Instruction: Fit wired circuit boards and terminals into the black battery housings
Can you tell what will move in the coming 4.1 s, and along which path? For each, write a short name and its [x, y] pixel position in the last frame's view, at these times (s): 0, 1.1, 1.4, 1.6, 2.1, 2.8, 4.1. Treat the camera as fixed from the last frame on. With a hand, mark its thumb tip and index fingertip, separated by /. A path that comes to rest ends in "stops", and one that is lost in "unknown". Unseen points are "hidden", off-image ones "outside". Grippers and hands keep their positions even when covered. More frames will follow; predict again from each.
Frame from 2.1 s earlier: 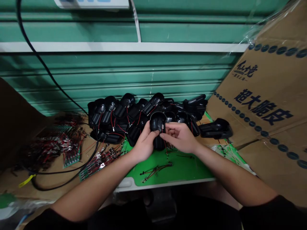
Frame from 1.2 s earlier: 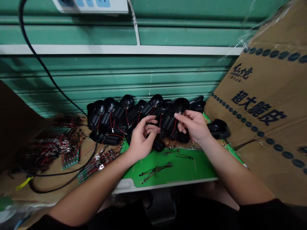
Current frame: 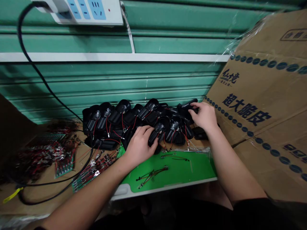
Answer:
black battery housing: [159, 131] [151, 138] stops
black battery housing: [187, 111] [166, 115] [146, 127] [140, 129] [139, 130] [143, 128] [136, 125]
small circuit board with red and black wires: [152, 174] [152, 174] [152, 174] [152, 174] [161, 176] [160, 123] [155, 120]
left hand: [156, 138]/[154, 129] [162, 141]/[151, 118] [153, 135]/[150, 123] [141, 125]/[147, 123] [144, 124]/[145, 124] [157, 133]/[152, 131] [148, 127]/[143, 127]
right hand: [189, 110]/[189, 105] [175, 118]/[177, 118] [160, 141]/[160, 131] [164, 170]/[163, 162] [166, 169]/[165, 167] [156, 132]/[158, 131] [157, 131]/[158, 132]

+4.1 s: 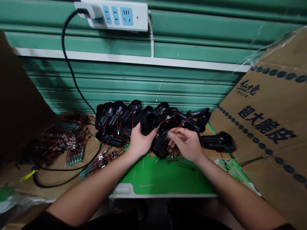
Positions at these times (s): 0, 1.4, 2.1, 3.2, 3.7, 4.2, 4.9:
black battery housing: [147, 125] [159, 135] [163, 137] [167, 136] [165, 136] [160, 133] [158, 134]
small circuit board with red and black wires: [166, 123] [166, 136] [169, 139] [170, 142] [170, 141] [165, 139] [163, 139]
left hand: [159, 128]/[153, 128] [167, 132]/[162, 129] [172, 140]/[168, 133] [171, 142]/[170, 130] [172, 139]/[169, 129] [167, 132]/[162, 125] [168, 139]/[160, 129]
right hand: [168, 133]/[168, 135] [171, 135]/[168, 131] [168, 134]/[168, 132] [167, 137]/[169, 137] [168, 134]/[168, 132] [164, 146]/[166, 146] [162, 146]/[164, 145]

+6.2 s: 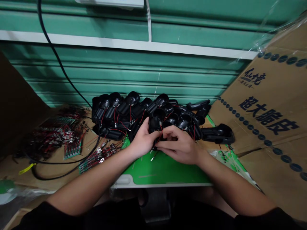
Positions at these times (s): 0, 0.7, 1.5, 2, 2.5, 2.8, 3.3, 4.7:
black battery housing: [156, 128] [157, 129] [162, 130] [162, 130] [162, 130] [163, 130] [160, 130] [160, 130]
small circuit board with red and black wires: [161, 131] [163, 131] [167, 134] stops
left hand: [163, 133]/[159, 122] [163, 129]/[160, 123] [166, 141]/[164, 125] [167, 137]/[164, 125] [168, 135]/[165, 125] [167, 134]/[164, 124] [165, 132]/[162, 122] [161, 128]/[161, 123]
right hand: [161, 147]/[156, 145] [175, 149]/[167, 145] [166, 130]/[166, 132] [166, 130]/[165, 132] [167, 133]/[164, 131] [167, 132]/[164, 132] [165, 130]/[167, 127] [160, 137]/[163, 138]

